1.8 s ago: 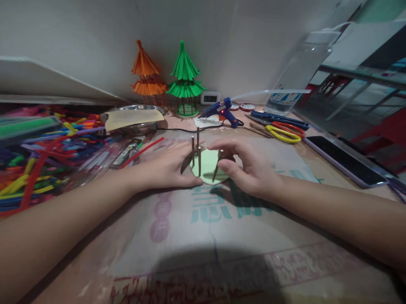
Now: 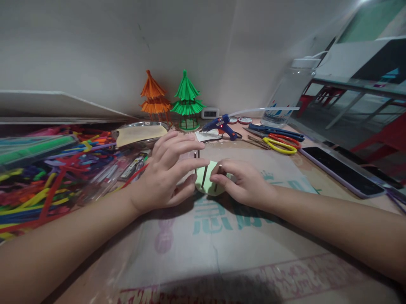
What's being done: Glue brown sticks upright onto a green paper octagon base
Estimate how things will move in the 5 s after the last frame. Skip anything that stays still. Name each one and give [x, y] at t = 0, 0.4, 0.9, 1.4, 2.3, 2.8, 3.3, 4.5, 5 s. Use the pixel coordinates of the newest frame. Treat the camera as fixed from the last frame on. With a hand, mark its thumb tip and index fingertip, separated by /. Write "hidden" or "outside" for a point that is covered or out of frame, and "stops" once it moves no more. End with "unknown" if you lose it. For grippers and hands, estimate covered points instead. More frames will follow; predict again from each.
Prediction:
brown stick: [218, 179] [217, 181] [205, 147] stops
left hand: [191, 176]/[209, 166] [192, 174]/[207, 164] [204, 184]/[199, 137] [194, 190]/[202, 156] [208, 188]/[201, 153] unknown
right hand: [210, 176]/[218, 186] [212, 181]/[210, 177] [221, 149]/[217, 152] [219, 151]/[216, 149] [219, 147]/[215, 148] [234, 158]/[211, 160] [239, 134]/[228, 127] [253, 145]/[251, 147] [250, 121]/[248, 123]

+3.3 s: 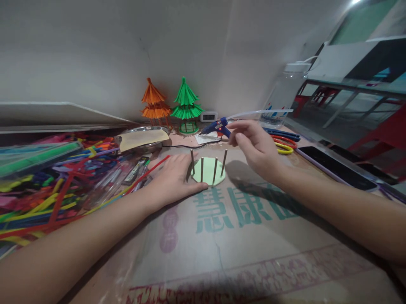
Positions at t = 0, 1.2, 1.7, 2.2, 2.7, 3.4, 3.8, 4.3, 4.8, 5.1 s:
blue hot glue gun: [219, 126] [219, 126] [219, 126] [219, 126] [219, 126] [221, 126] [219, 129] [232, 119] [230, 143] [230, 143]
brown stick: hidden hidden [243, 127] [222, 170] [220, 166] [185, 145] [185, 146] [186, 146] stops
left hand: [208, 184]/[198, 164] [193, 167]/[197, 164] [176, 133]/[180, 133] [212, 175]/[220, 179] [212, 176]/[215, 183] [184, 154]/[183, 153] [185, 154]/[184, 153] [185, 154]/[185, 153] [183, 152]/[186, 150] [183, 153]/[187, 150]
right hand: [236, 136]/[226, 130] [251, 146]/[249, 148] [245, 125]/[244, 126] [228, 161]/[216, 167] [227, 159]/[215, 165] [227, 140]/[229, 127] [216, 138]/[223, 139] [224, 130]/[220, 134] [221, 151]/[221, 158] [221, 150]/[227, 162]

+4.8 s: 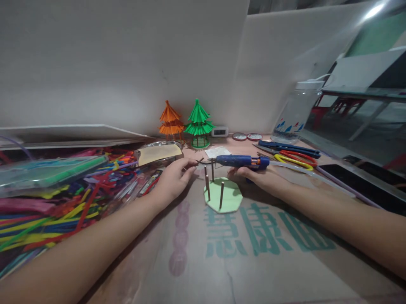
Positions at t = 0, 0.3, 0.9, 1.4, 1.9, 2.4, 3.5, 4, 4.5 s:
blue hot glue gun: [241, 161] [242, 161] [242, 161] [241, 161] [242, 160] [242, 160] [239, 144] [234, 141] [233, 141]
brown stick: [199, 162] [200, 162] [200, 163] [200, 163] [200, 164] [200, 164] [199, 159] [195, 156] [192, 146]
left hand: [194, 167]/[198, 165] [195, 168]/[199, 165] [195, 168]/[199, 166] [195, 169]/[199, 166] [195, 169]/[199, 166] [194, 169]/[200, 166] [194, 167]/[197, 165] [194, 164]/[195, 164] [193, 145]/[194, 152]
right hand: [233, 169]/[233, 175] [233, 167]/[239, 179] [232, 167]/[247, 179] [233, 167]/[247, 177] [234, 167]/[248, 176] [234, 167]/[249, 177] [231, 150]/[236, 152] [230, 147]/[237, 148] [240, 145]/[241, 147]

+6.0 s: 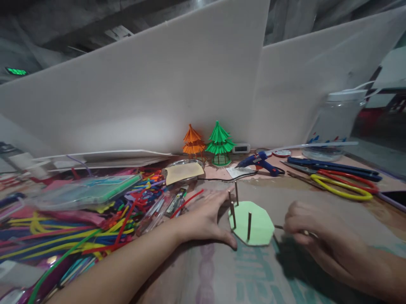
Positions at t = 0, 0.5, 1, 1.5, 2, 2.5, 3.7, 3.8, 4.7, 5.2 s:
brown stick: [283, 228] [279, 218] [269, 242] [266, 241] [264, 241] [265, 242] [265, 238] [264, 238] [265, 237] [265, 233]
left hand: [240, 254]/[237, 191] [240, 239]/[240, 202] [240, 238]/[244, 203] [241, 238]/[245, 206] [241, 238]/[246, 206] [241, 238]/[245, 205] [240, 238]/[245, 201] stops
right hand: [295, 235]/[292, 241] [288, 208]/[287, 215] [265, 225]/[269, 231] [261, 230]/[266, 234] [259, 230]/[264, 234] [260, 230]/[265, 234] [257, 227]/[263, 235] [256, 227]/[262, 235] [254, 230]/[260, 234] [269, 234]/[254, 216]

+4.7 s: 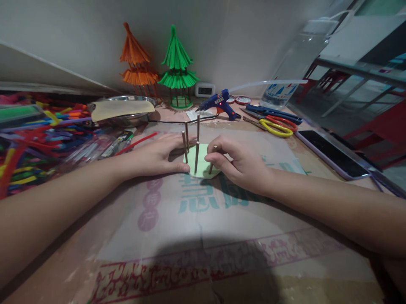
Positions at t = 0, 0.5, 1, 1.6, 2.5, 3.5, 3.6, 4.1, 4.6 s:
green paper octagon base: [202, 160] [202, 159] [200, 158] [200, 156] [202, 155] [202, 149] [202, 148] [209, 157] [209, 157]
brown stick: [213, 162] [216, 121] stops
left hand: [192, 170]/[201, 140] [192, 169]/[200, 141] [192, 171]/[199, 143] [193, 168]/[199, 140] [192, 165]/[198, 140] [178, 157]/[189, 137] [181, 161]/[189, 138] [179, 156]/[188, 135] [180, 155]/[187, 135]
right hand: [203, 157]/[209, 162] [217, 157]/[204, 142] [216, 159]/[209, 139] [218, 157]/[209, 145] [223, 151]/[218, 129] [217, 140]/[213, 131] [217, 140]/[213, 131] [235, 120]/[233, 123] [256, 125]/[256, 129]

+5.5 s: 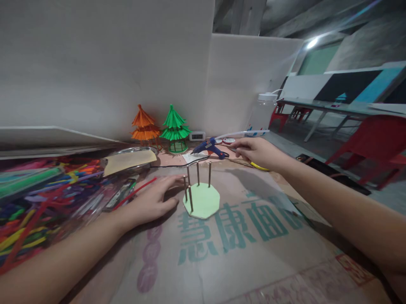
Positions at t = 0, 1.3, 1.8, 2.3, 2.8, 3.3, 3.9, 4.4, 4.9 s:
blue hot glue gun: [210, 146] [210, 146] [210, 146] [210, 146] [210, 146] [210, 146] [206, 146] [209, 142] [213, 159]
brown stick: [231, 147] [183, 171] [152, 160] [177, 181] [183, 165] [150, 144] [174, 168] stops
left hand: [179, 198]/[187, 179] [184, 188]/[190, 194] [164, 154]/[173, 172] [178, 174]/[172, 196] [180, 182]/[191, 183] [158, 153]/[157, 156] [174, 174]/[172, 182] [173, 175]/[174, 180] [172, 175]/[176, 174]
right hand: [237, 149]/[231, 150] [177, 160]/[182, 157] [172, 190]/[149, 175] [183, 170]/[170, 176] [177, 157]/[184, 157] [229, 118]/[231, 138] [208, 155]/[210, 153] [210, 152]/[207, 154] [206, 169]/[204, 170]

